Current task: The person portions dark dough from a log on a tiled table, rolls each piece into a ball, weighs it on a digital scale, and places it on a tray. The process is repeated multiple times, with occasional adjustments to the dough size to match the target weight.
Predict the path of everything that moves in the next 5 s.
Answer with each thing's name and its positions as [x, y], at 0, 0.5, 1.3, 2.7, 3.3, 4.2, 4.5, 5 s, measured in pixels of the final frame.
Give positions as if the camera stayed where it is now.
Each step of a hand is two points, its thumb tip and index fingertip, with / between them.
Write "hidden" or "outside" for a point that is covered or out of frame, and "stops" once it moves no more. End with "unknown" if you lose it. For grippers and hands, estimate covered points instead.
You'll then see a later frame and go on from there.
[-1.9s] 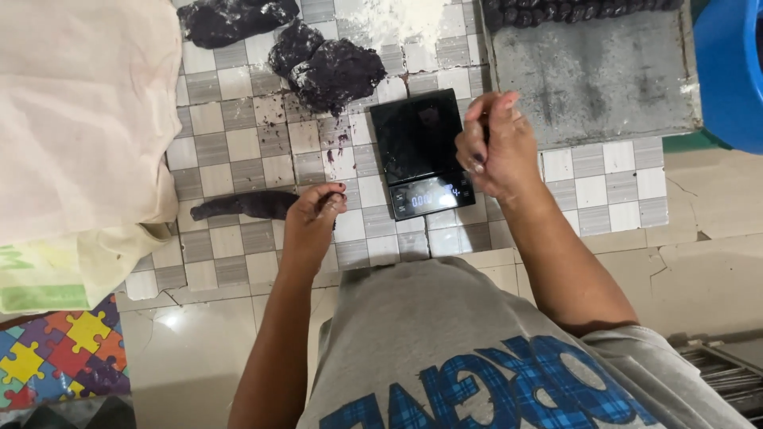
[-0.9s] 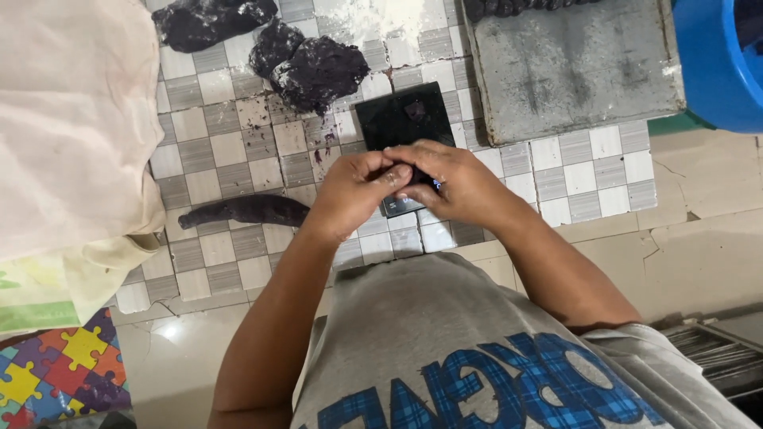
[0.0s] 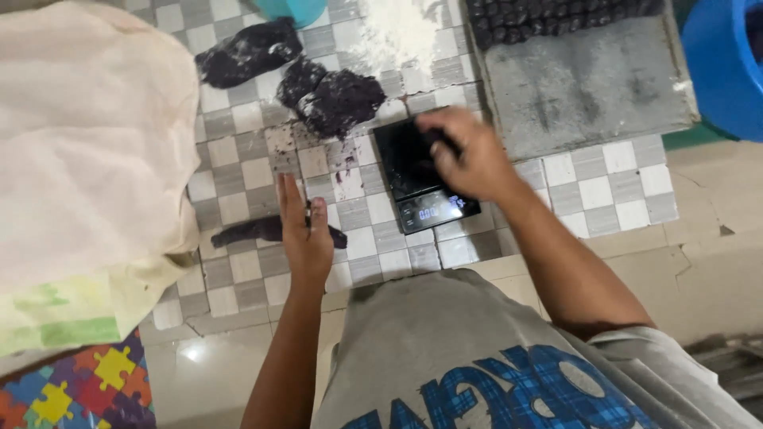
dark dough ball: [439, 143] [464, 161] [514, 196] [601, 101] stops
dark dough ball: [431, 146] [431, 146] [431, 146] [403, 218] hidden hidden [400, 203] [420, 178]
left hand: [319, 202]/[285, 172] [421, 171]/[477, 158] [516, 177]/[542, 117] [402, 220]/[399, 215] [367, 190]/[370, 177] [355, 217]/[351, 199] [373, 206]/[354, 187] [353, 209]/[335, 190]
right hand: [432, 148]/[415, 123] [371, 315]/[331, 273] [619, 165]/[594, 107] [401, 230]/[403, 218] [434, 174]/[444, 152] [429, 191]/[423, 166] [396, 213]/[392, 197] [421, 180]/[415, 170]

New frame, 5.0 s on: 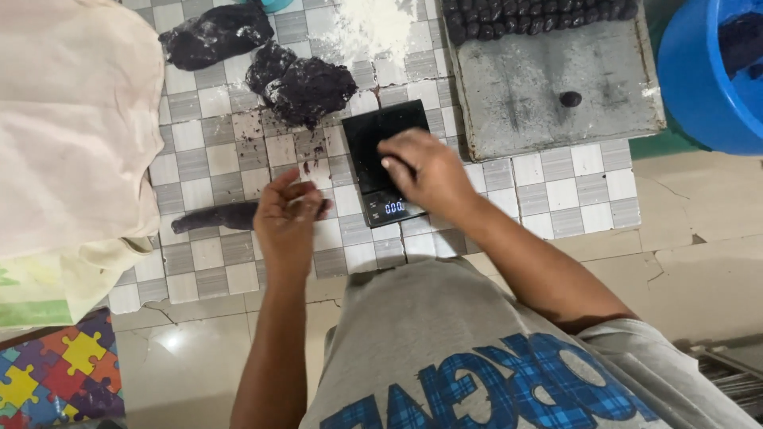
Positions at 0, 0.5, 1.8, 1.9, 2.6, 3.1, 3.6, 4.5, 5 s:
dark dough ball: hidden [446, 142] [459, 142] [463, 137] [465, 147] [435, 171] [492, 140] [389, 147] [338, 219]
dark dough ball: [381, 165] [402, 144] [384, 147] [388, 143] stops
left hand: [312, 194]/[295, 174] [301, 242]/[298, 220] [389, 156]/[372, 141] [379, 152]/[370, 135] [307, 175]/[306, 171] [414, 175]/[422, 183] [327, 186]/[325, 180] [287, 198]/[278, 192] [335, 222]/[342, 222]
right hand: [382, 167]/[377, 156] [433, 146]/[429, 132] [443, 148]/[438, 131] [450, 145]/[448, 126] [461, 139]/[462, 124] [423, 186]/[421, 155] [496, 128]/[478, 127] [385, 162]/[383, 128] [335, 227]/[339, 216]

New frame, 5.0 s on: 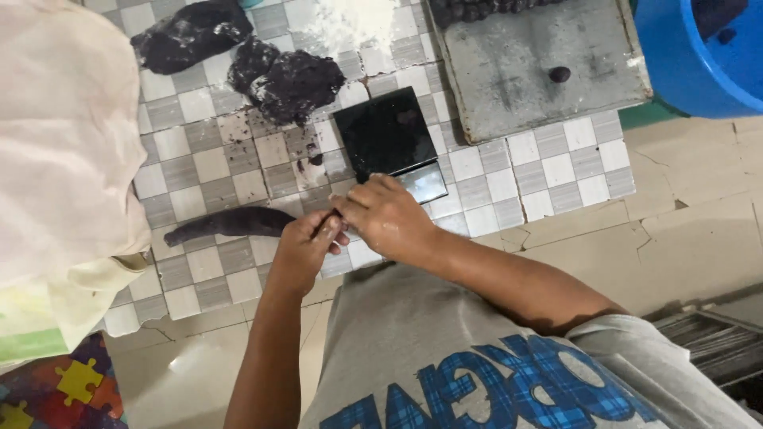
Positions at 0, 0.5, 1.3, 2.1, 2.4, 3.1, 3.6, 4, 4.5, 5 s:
dark dough ball: [340, 214] [365, 231] hidden [385, 193] [354, 204] [420, 133] hidden hidden hidden hidden
left hand: [337, 217]/[343, 217] [350, 231]/[355, 238] [304, 227]/[306, 221] [320, 171]/[313, 165] [356, 220]/[353, 212] [333, 199]/[321, 190] [296, 169]/[269, 152] [269, 200]/[335, 157] [318, 184]/[379, 147] [292, 194]/[281, 176]
right hand: [337, 222]/[340, 210] [366, 233]/[355, 225] [371, 156]/[350, 135] [383, 195]/[378, 178] [353, 204]/[353, 190] [409, 128]/[406, 124] [356, 167]/[340, 156] [272, 323]/[301, 227] [358, 283]/[383, 159] [470, 87]/[497, 49]

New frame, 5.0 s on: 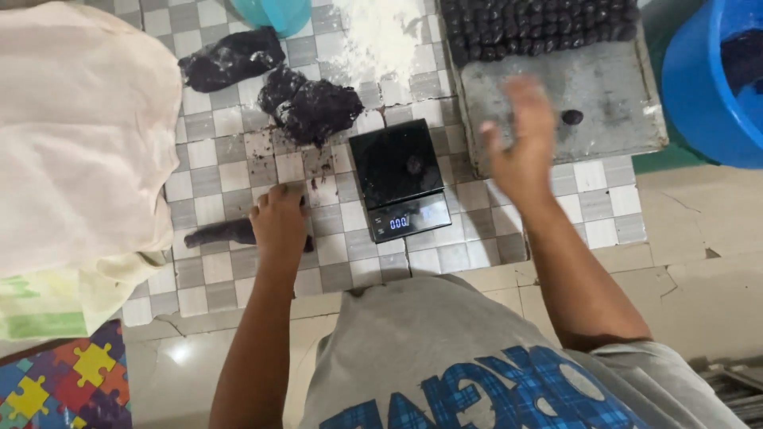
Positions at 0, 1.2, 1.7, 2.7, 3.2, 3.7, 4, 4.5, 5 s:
dark dough ball: [572, 117] [572, 117] [572, 117] [572, 117] [572, 117] [572, 117] [576, 126] [657, 35] [635, 37]
dark dough ball: [415, 164] [415, 164] [415, 164] hidden hidden [519, 146] [566, 127] [659, 39] hidden
left hand: [305, 209]/[297, 191] [271, 214]/[277, 207] [308, 201]/[299, 202] [330, 200]/[374, 174] [330, 179]/[387, 156] [351, 210]/[378, 174] [380, 232]/[388, 216] [398, 237]/[403, 223] [397, 234]/[401, 220]
right hand: [479, 125]/[505, 93] [402, 158]/[398, 136] [449, 145]/[450, 128] [324, 263]/[318, 169] [344, 285]/[342, 253] [512, 149]/[511, 127] [564, 138]/[570, 107] [652, 41]/[665, 22] [641, 37]/[642, 25]

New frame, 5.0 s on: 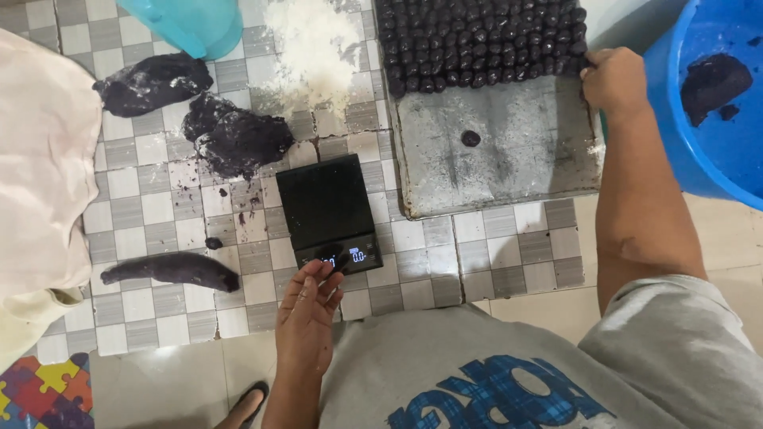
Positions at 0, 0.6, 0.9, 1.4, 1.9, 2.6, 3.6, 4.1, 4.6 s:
dark dough log: [172, 267] [172, 267] [172, 267] [172, 267] [172, 267] [158, 266] [160, 275] [145, 277] [174, 289]
dark dough ball: [471, 138] [470, 141] [417, 130] [413, 127] [411, 102] [350, 122] hidden hidden hidden
left hand: [309, 280]/[316, 265] [299, 282]/[308, 267] [271, 301]/[282, 285] [234, 331]/[245, 313] [225, 337]/[236, 319] [233, 284]/[201, 232] [181, 339]/[134, 328] [157, 343]/[108, 331] [144, 347]/[117, 312]
right hand: [588, 67]/[591, 55] [469, 146]/[462, 130] [431, 123]/[418, 111] [418, 129]/[405, 115] [407, 111]/[414, 91] [312, 186]/[319, 140] [280, 125]/[305, 80] [183, 327]/[183, 272] [181, 327]/[171, 280]

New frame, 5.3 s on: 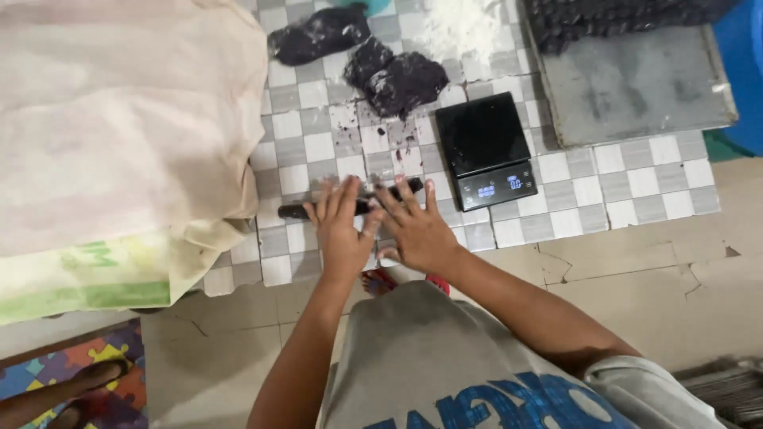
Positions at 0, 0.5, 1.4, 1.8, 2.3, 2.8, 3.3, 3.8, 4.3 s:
dark dough log: [354, 203] [350, 193] [343, 180] [336, 145] [344, 149] [333, 162] [339, 163] stops
dark dough piece: hidden hidden hidden hidden hidden hidden [412, 178] [505, 140] [497, 136]
left hand: [381, 207]/[358, 175] [374, 206]/[376, 198] [361, 190]/[342, 144] [375, 158]/[362, 115] [397, 175]/[366, 126] [387, 182]/[388, 162] [405, 188]/[394, 177] [405, 186]/[398, 173] [427, 186]/[428, 169]
right hand: [376, 254]/[374, 201] [413, 272]/[405, 228] [355, 205]/[373, 161] [396, 152]/[427, 104] [468, 182]/[490, 125] [414, 188]/[414, 139] [405, 186]/[399, 176] [510, 127]/[497, 121] [495, 133]/[488, 120]

